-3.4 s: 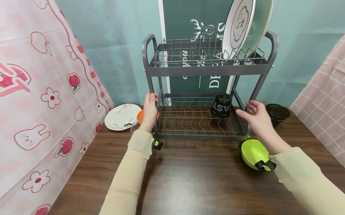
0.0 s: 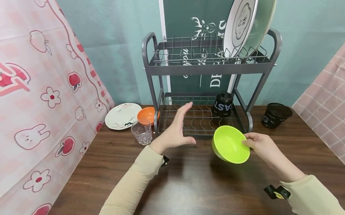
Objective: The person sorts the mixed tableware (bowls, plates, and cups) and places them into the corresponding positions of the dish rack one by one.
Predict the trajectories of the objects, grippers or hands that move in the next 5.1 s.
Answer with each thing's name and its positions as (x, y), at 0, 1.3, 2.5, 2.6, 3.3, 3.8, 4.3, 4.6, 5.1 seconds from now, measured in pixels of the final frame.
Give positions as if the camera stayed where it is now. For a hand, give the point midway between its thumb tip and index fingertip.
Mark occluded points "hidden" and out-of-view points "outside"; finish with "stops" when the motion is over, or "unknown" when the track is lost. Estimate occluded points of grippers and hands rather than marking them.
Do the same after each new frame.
lime green bowl: (231, 145) (216, 138) (210, 127) (209, 125) (219, 119) (225, 117) stops
left hand: (197, 121) (216, 136) (212, 125) (213, 122) (225, 117) (233, 115) stops
right hand: (245, 140) (229, 133) (267, 93) (266, 90) (261, 89) stops

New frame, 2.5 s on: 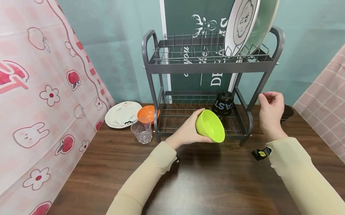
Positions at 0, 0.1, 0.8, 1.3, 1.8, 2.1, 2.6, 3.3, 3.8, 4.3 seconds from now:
lime green bowl: (210, 126) (210, 124) (219, 119) (225, 117) (228, 116) (228, 116) (228, 116) (231, 116) (232, 117) (233, 117)
left hand: (213, 124) (213, 122) (225, 116) (233, 114) (236, 115) (235, 114) (236, 114) (239, 115) stops
right hand: (268, 93) (267, 89) (262, 88) stops

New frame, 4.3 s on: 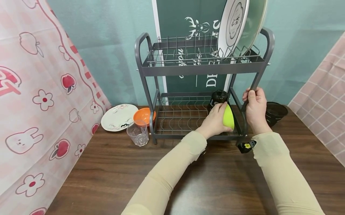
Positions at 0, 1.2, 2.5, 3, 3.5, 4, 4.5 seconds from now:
left hand: (235, 116) (226, 113) (176, 97) (111, 94) (101, 113) (104, 124) (110, 126)

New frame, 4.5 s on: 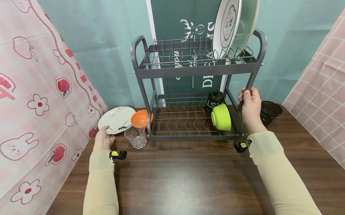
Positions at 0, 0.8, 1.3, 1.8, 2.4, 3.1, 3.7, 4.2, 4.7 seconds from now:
white floral plate: (117, 120) (117, 120) (117, 120) (116, 120) (115, 120) (103, 111) (104, 113) (112, 120) (122, 128)

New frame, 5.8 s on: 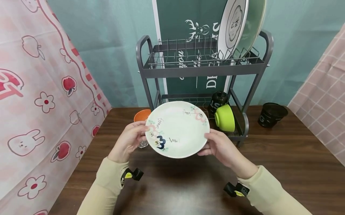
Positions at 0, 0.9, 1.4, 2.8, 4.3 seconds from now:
white floral plate: (177, 130) (205, 120) (221, 111) (273, 31) (239, 18)
left hand: (153, 126) (150, 101) (152, 91) (152, 95) (153, 95)
right hand: (203, 134) (228, 130) (244, 127) (280, 63) (274, 10)

